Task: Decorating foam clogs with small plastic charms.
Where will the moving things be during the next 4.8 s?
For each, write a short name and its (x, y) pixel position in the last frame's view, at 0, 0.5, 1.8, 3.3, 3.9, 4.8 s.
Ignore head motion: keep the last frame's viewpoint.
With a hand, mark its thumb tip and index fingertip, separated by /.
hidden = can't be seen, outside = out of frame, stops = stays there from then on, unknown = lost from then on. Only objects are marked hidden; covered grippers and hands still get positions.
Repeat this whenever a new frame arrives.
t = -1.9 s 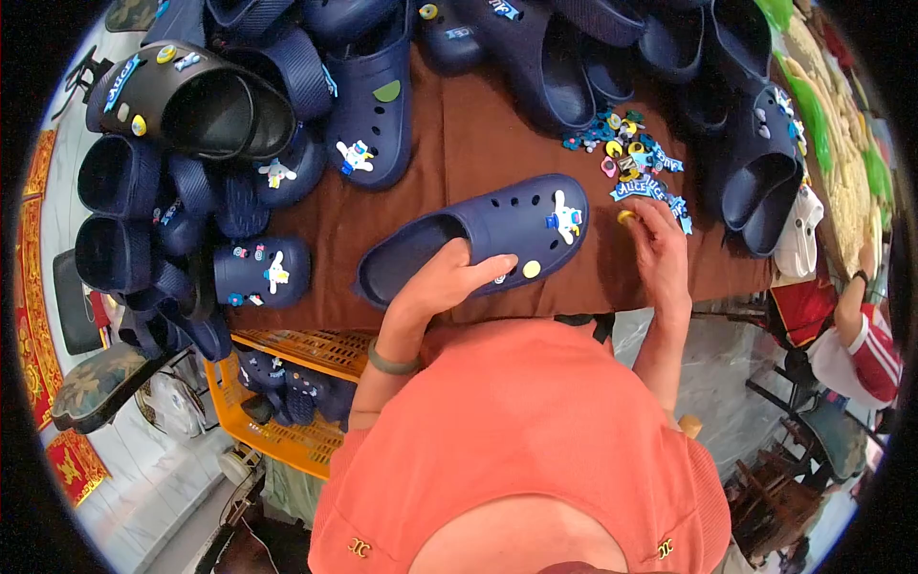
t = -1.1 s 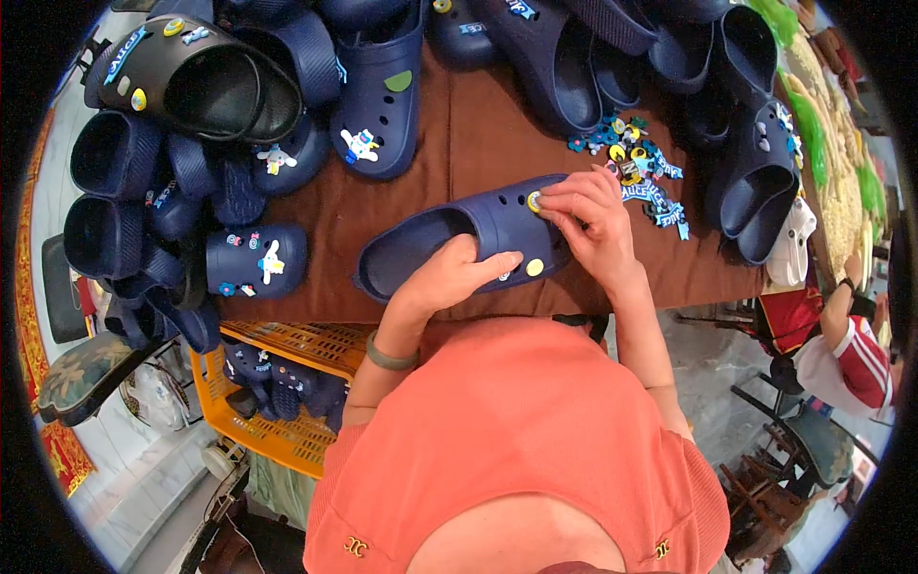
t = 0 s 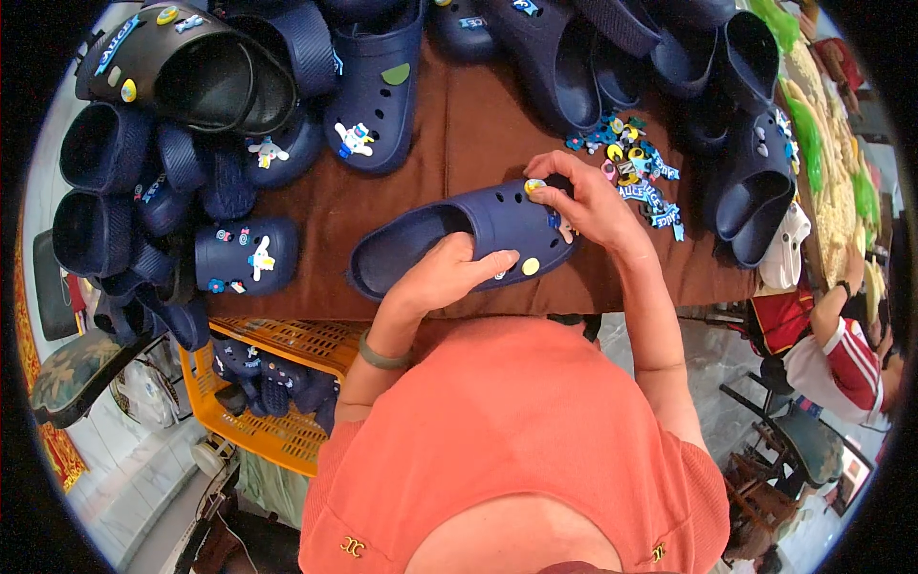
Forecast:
right hand: (533, 198)/(536, 185) (532, 197)/(532, 182) (535, 195)/(526, 185) (606, 175)/(607, 165) (611, 177)/(613, 164) (512, 211)/(508, 202)

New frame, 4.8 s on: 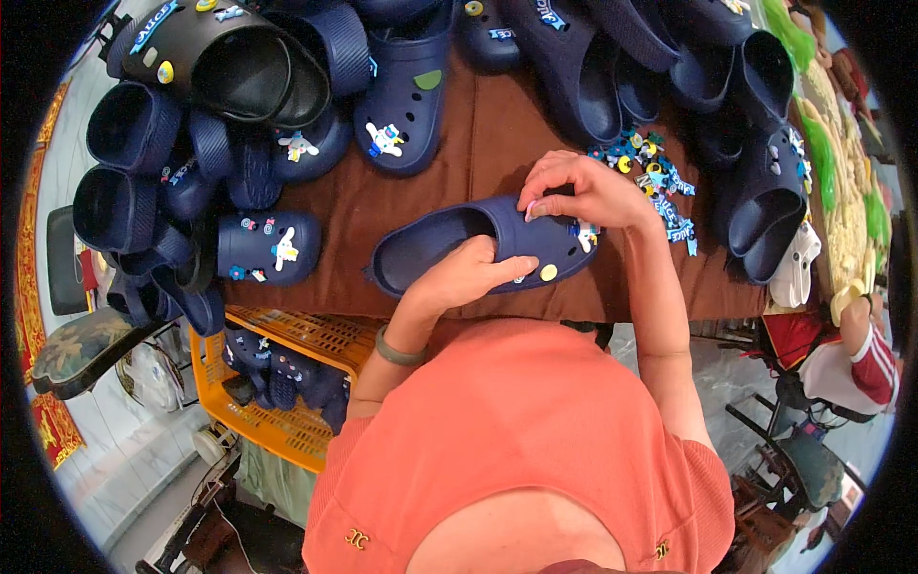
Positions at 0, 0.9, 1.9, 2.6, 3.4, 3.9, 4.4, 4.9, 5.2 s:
navy foam clog: (491, 237) (495, 240) (491, 241) (516, 227) (803, 82) (773, 53) (777, 68) stops
black foam clog: (218, 60) (218, 60) (218, 60) (218, 60) (218, 60) (218, 60) (218, 60) (215, 28) (476, 188)
round yellow charm: hidden (551, 208) (542, 208) (584, 237) (785, 71) (746, 38) (755, 44) stops
small pink charm: (531, 210) (522, 213) (510, 204) (552, 220) (805, 55) (748, 13) (758, 21) stops
blue Alice banner charm: (155, 24) (155, 24) (155, 24) (155, 24) (155, 24) (155, 24) (155, 24) outside (547, 137)
round yellow charm: (165, 72) (165, 72) (165, 72) (165, 72) (165, 72) (165, 72) (165, 72) (183, 77) (447, 151)
round yellow charm: (207, 4) (207, 4) (207, 4) (207, 4) (207, 4) (207, 4) (207, 4) outside (523, 208)
small white figure charm: (229, 13) (229, 13) (229, 13) (229, 13) (229, 13) (229, 13) (229, 13) (284, 30) (478, 236)
small beige charm: (149, 56) (149, 56) (149, 56) (149, 56) (149, 56) (149, 56) (149, 56) (155, 39) (497, 127)
left hand: (531, 263)/(533, 250) (532, 265)/(532, 258) (508, 233)/(513, 237) (538, 277)/(516, 256) (554, 199)/(548, 191) (557, 192)/(552, 190) (377, 89)/(364, 69) (209, 55)/(233, 10) (436, 162)/(466, 145)
right hand: (533, 218)/(528, 208) (526, 213)/(515, 183) (511, 212)/(533, 195) (607, 252)/(588, 191) (812, 158)/(814, 137) (780, 135)/(809, 142) (565, 154)/(558, 157) (551, 171)/(549, 176) (599, 143)/(584, 109)

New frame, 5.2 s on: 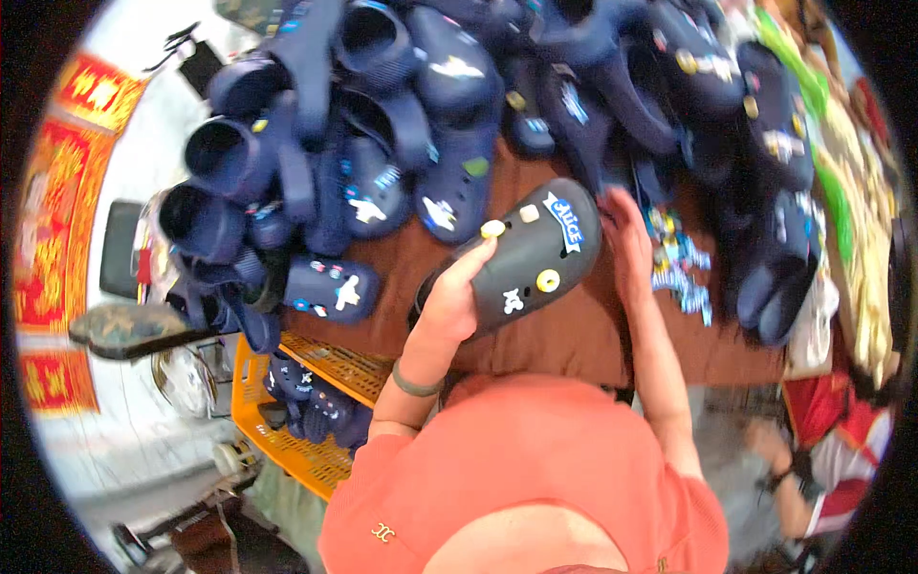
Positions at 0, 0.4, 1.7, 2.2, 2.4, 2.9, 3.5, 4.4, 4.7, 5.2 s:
black foam clog: (514, 261) (528, 298) (522, 297) (521, 296) (524, 297) (520, 297) (525, 298) stops
blue Alice banner charm: (567, 222) (590, 267) (582, 247) (576, 251) (569, 245) (557, 271) (565, 264) (534, 254) (583, 259) (604, 303)
round yellow charm: (492, 230) (534, 261) (532, 258) (531, 256) (535, 259) (534, 261) (539, 259) hidden hidden (631, 264)
round yellow charm: (548, 280) (568, 308) stops
small white figure charm: (512, 301) (539, 322) stops
small beige charm: (529, 214) (562, 254) (556, 250) hidden hidden hidden hidden hidden hidden hidden
left hand: (483, 238)/(508, 226) (529, 263)/(554, 260) (528, 257)/(556, 259) (525, 255)/(552, 258) (528, 260)/(553, 263) (527, 262)/(552, 263) (525, 261)/(552, 261) (524, 259)/(548, 261) (525, 260)/(553, 265) (525, 258)/(560, 265)
right hand: (620, 226)/(610, 196) (573, 301)/(559, 245) (555, 263)/(550, 241) (551, 250)/(549, 245) (548, 236)/(556, 234) (533, 260)/(533, 246) (537, 255)/(538, 246) (514, 244)/(525, 241) (556, 242)/(559, 239) (569, 303)/(576, 272)

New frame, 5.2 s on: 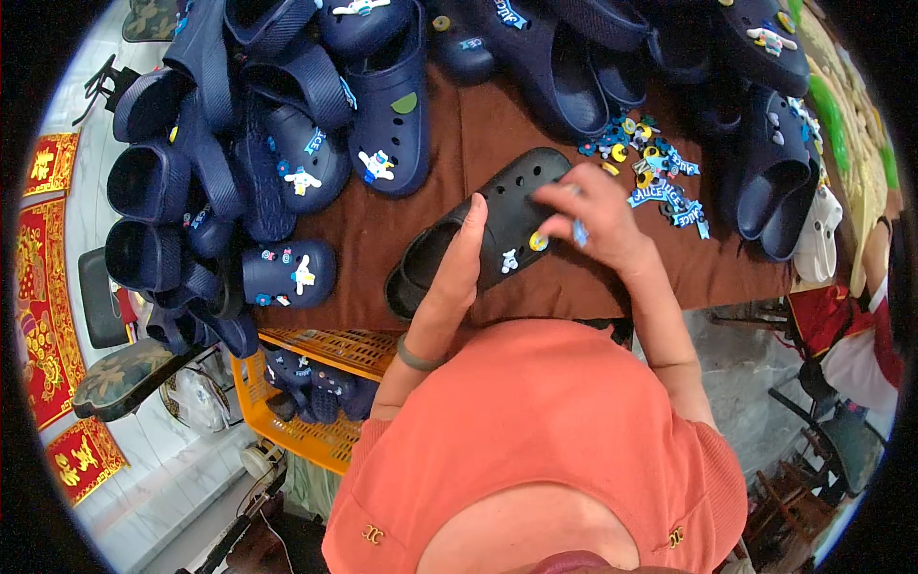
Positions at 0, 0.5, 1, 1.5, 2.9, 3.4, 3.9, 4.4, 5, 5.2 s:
blue Alice banner charm: (579, 232) (555, 262) (549, 260) (553, 261) (585, 230) (529, 279) (538, 252) (599, 183) (614, 149) (589, 151)
round yellow charm: (538, 241) (535, 242) hidden hidden hidden (587, 181) stops
small white figure charm: (509, 261) (510, 260) (509, 257) (508, 256) (507, 255) (506, 254) hidden hidden (575, 180) (575, 180)
left hand: (478, 192)/(522, 191) (472, 194)/(521, 200) (515, 235)/(518, 218) (513, 236)/(517, 214) (496, 205)/(513, 203) (483, 202)/(512, 208) (490, 202)/(514, 213) (492, 204)/(512, 199) stops
right hand: (540, 234)/(543, 197) (528, 261)/(506, 228) (524, 236)/(507, 209) (528, 239)/(516, 213) (557, 199)/(560, 185) (502, 271)/(507, 242) (514, 215)/(518, 212) (578, 162)/(585, 154) (596, 159)/(595, 143) (587, 158)/(583, 145)

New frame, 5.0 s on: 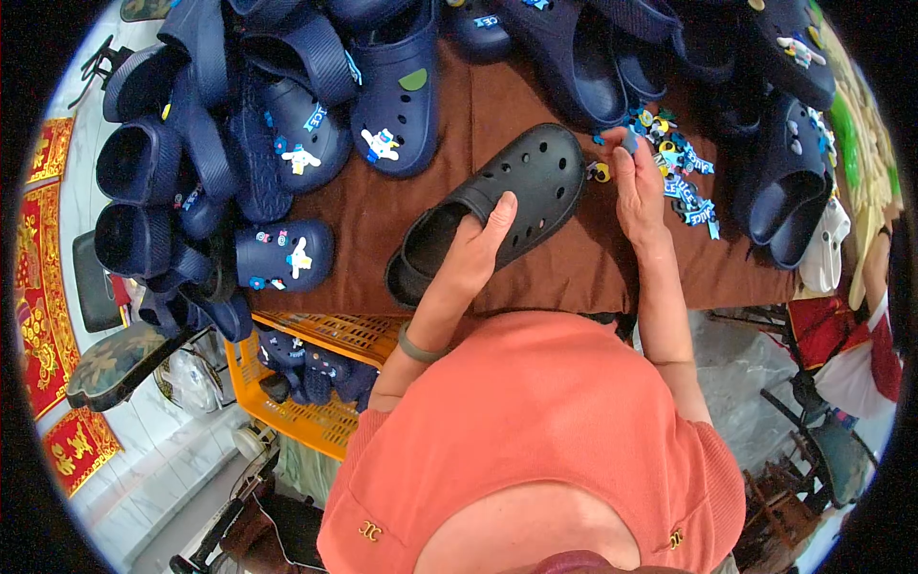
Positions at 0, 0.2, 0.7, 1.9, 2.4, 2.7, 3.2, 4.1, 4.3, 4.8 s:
blue Alice banner charm: (630, 141) (604, 140) (549, 161) (552, 151) (550, 151) (548, 147) (545, 144) (554, 156) stops
round yellow charm: (601, 172) (601, 172) (601, 172) (601, 172) (601, 172) (601, 172) (601, 172) (588, 201) (584, 207) (545, 219)
left hand: (509, 193)/(527, 185) (509, 193)/(523, 183) (508, 194)/(521, 185) (470, 168)/(505, 164) (480, 169)/(519, 161) (482, 169)/(518, 159) (477, 162)/(518, 156) (527, 207)/(527, 182) (531, 215)/(533, 181) (529, 214)/(535, 193)
right hand: (611, 149)/(610, 133) (602, 148)/(598, 134) (557, 180)/(551, 159) (568, 161)/(566, 146) (569, 201)/(558, 157) (568, 199)/(559, 150) (568, 198)/(554, 149) (609, 187)/(612, 172) (582, 213)/(589, 195) (545, 226)/(545, 210)

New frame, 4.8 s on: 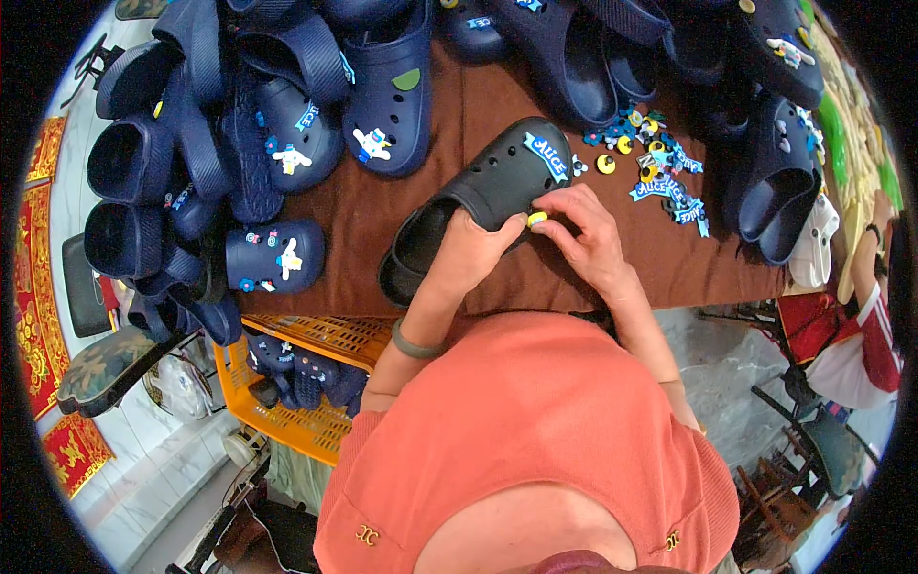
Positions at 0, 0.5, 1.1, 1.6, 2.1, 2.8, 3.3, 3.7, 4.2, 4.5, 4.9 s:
yellow and black charm: hidden hidden hidden hidden hidden hidden hidden hidden (628, 175) (621, 177) (520, 209)
left hand: (522, 213)/(527, 192) (527, 221)/(526, 188) (519, 217)/(516, 196) (531, 226)/(523, 191) (532, 225)/(529, 195) (506, 243)/(495, 222) (514, 217)/(499, 205) (515, 219)/(503, 198) (517, 221)/(507, 194) (516, 219)/(505, 200) (513, 226)/(503, 213)
right hand: (537, 226)/(537, 209) (535, 223)/(542, 210) (533, 216)/(556, 207) (534, 216)/(557, 210) (541, 224)/(558, 226) (647, 202)/(652, 180) (651, 204)/(658, 181) (632, 173)/(632, 155) (631, 180)/(632, 164) (620, 184)/(629, 174) (518, 222)/(530, 207)

